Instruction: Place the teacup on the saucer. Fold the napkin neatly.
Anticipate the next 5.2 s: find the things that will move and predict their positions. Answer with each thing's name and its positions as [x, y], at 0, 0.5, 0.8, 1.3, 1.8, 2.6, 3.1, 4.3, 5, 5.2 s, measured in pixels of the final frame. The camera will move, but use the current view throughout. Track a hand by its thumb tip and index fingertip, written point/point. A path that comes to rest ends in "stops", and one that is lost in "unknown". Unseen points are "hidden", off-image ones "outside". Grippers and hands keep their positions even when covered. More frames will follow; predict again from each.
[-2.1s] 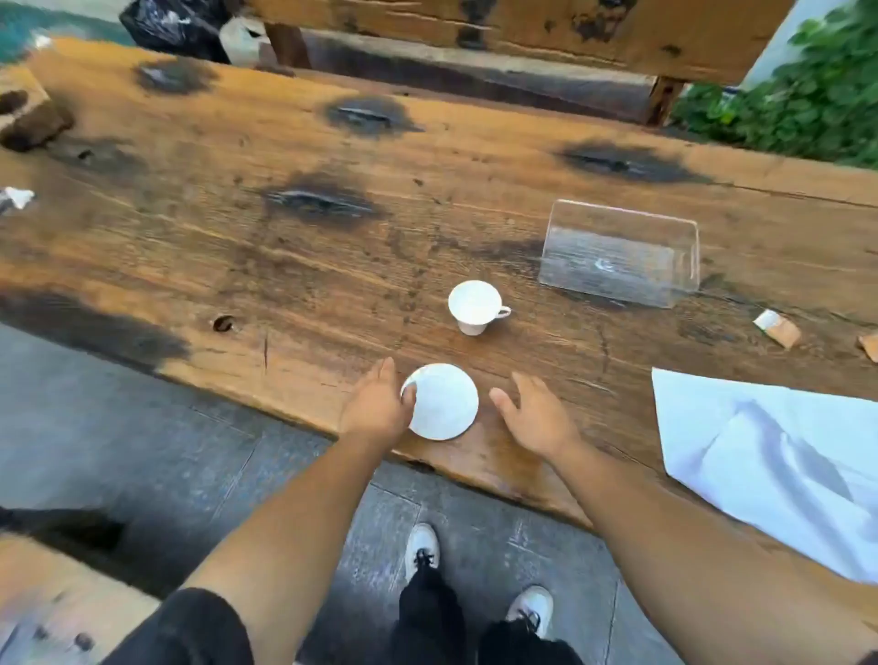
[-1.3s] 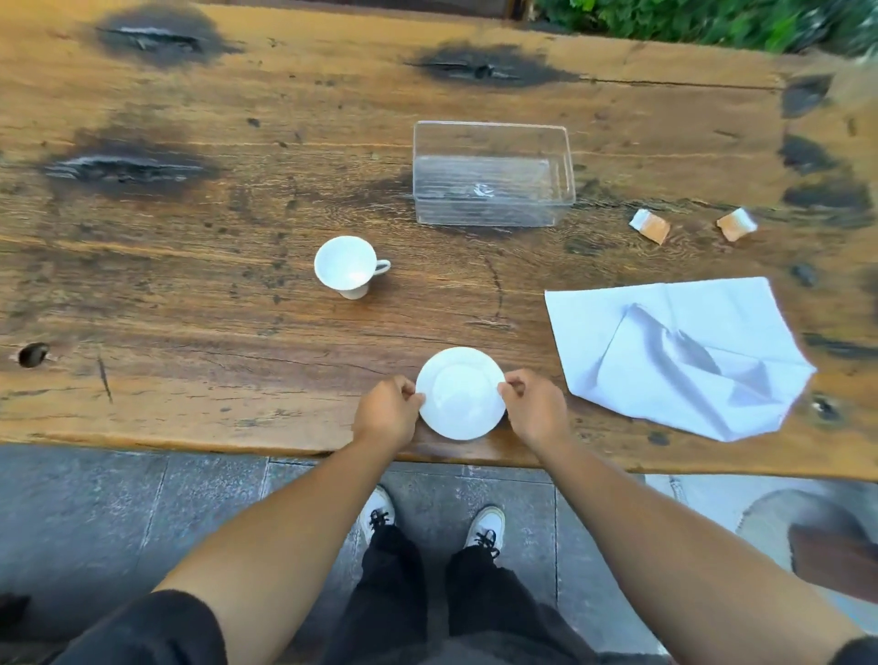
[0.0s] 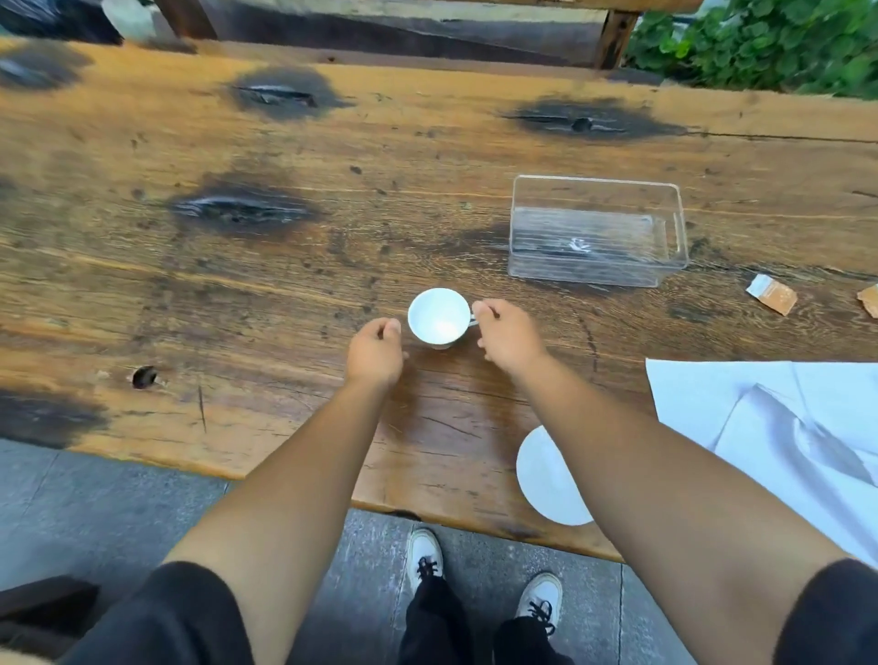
white teacup: [439, 317] [491, 353] [577, 448] [573, 473] [571, 472] [562, 471] stops
white cloth napkin: [782, 439] [782, 439] [782, 439] [782, 439] [782, 439] [769, 444] [773, 445] [864, 461] [803, 477] [791, 479]
left hand: [390, 322]/[398, 326] [453, 350]/[467, 351] [538, 440]/[562, 455] [538, 462]/[548, 467] [538, 451]/[524, 438] [767, 409]/[790, 381] [758, 402]/[753, 393] [807, 588]/[806, 579] [725, 386]/[711, 384] [736, 394]/[713, 367]
right hand: [478, 301]/[475, 306] [528, 342]/[520, 365] [622, 440]/[609, 472] [617, 466]/[617, 498] [623, 462]/[607, 465] outside/[855, 409] outside outside outside outside

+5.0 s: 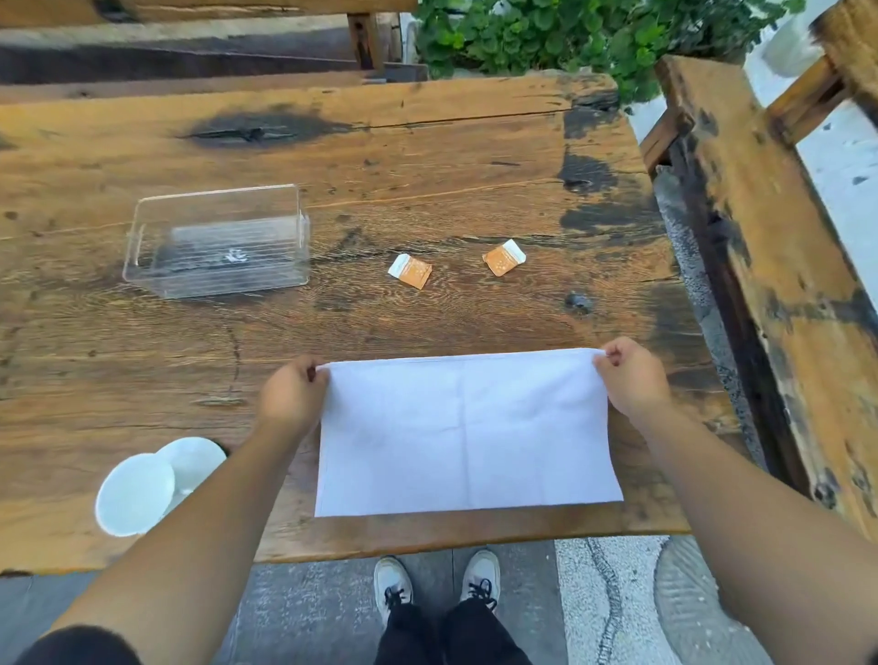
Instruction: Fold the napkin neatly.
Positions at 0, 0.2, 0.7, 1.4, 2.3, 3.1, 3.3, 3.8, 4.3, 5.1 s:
white cloth napkin: [465, 432] [463, 431] [471, 411] [486, 432] [502, 458] [478, 396] [477, 402] [495, 433] [508, 442] [502, 418]
left hand: [321, 370]/[321, 370] [342, 375]/[328, 353] [407, 407]/[394, 366] [461, 600]/[514, 558] [438, 528]/[453, 532] [447, 393]/[446, 361] [443, 489]/[434, 455] [425, 503]/[428, 479] [433, 458]/[438, 445] [446, 374]/[438, 360]
right hand: [597, 354]/[599, 362] [578, 368]/[591, 352] [538, 444]/[547, 414] [636, 565]/[578, 521] [592, 487]/[595, 477] [478, 448]/[484, 413] [517, 504]/[520, 468] [555, 491]/[554, 491] [585, 466]/[579, 459] [562, 393]/[566, 397]

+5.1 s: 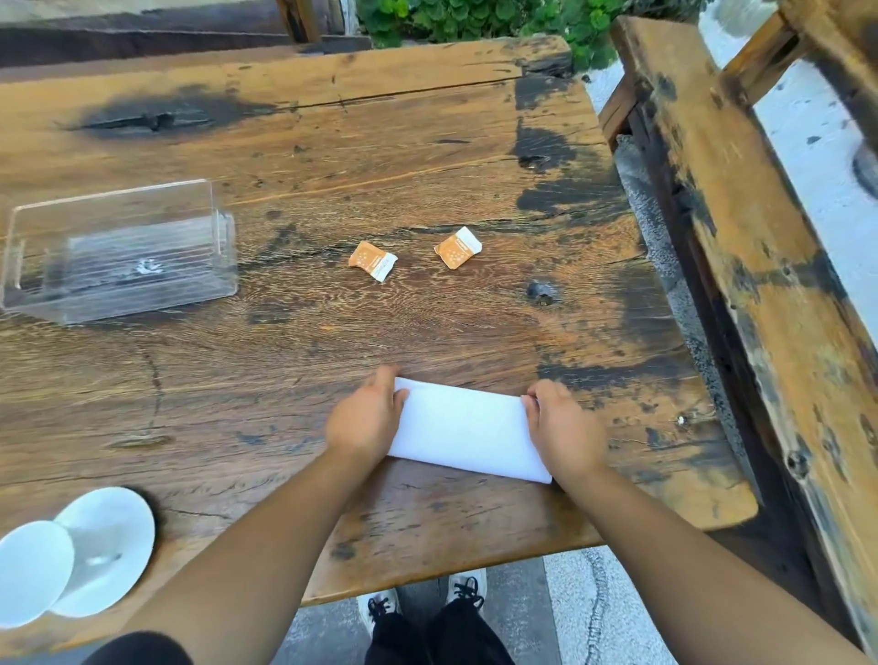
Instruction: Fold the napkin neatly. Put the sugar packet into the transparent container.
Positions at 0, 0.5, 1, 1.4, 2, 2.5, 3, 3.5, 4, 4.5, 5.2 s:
white cloth napkin: [465, 431] [463, 426] [433, 457] [438, 486] [437, 455] [426, 460] [425, 455] [400, 464] [283, 514] [280, 521] [270, 504]
left hand: [400, 386]/[391, 370] [436, 448]/[435, 402] [415, 565]/[402, 505] [399, 588]/[409, 551] [396, 454]/[396, 458] [390, 460]/[393, 462] [397, 472]/[380, 443] [378, 510]/[373, 449] [228, 582]/[228, 512] [209, 561]/[212, 493] [351, 275]/[359, 247]
right hand: [529, 396]/[535, 399] [484, 454]/[484, 420] [468, 590]/[450, 510] [466, 563]/[455, 538] [450, 428]/[462, 435] [444, 427]/[461, 405] [441, 472]/[448, 435] [404, 499]/[419, 457] [266, 561]/[288, 506] [254, 542]/[268, 479] [472, 260]/[450, 231]

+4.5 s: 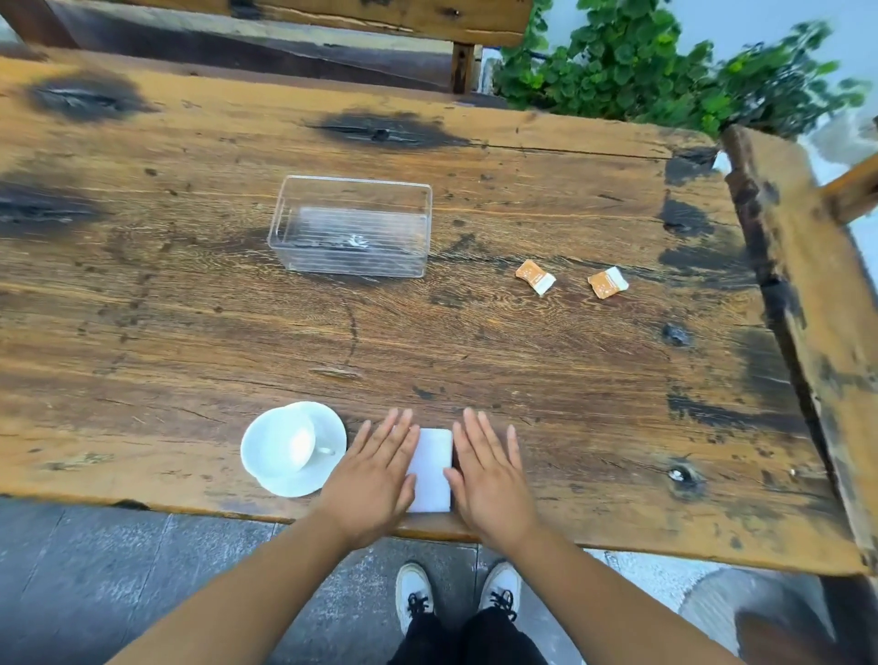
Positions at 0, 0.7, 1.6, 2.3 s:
orange and white sugar packet: [535, 277] [542, 277] [409, 232] [314, 210]
orange and white sugar packet: [608, 282] [604, 282] [491, 234] [371, 223]
left hand: [416, 472]/[415, 422] [528, 283]/[534, 263] [390, 219]/[397, 220] [316, 237]/[314, 233]
right hand: [447, 469]/[456, 424] [627, 295]/[608, 267] [486, 227]/[490, 225] [398, 243]/[415, 243]

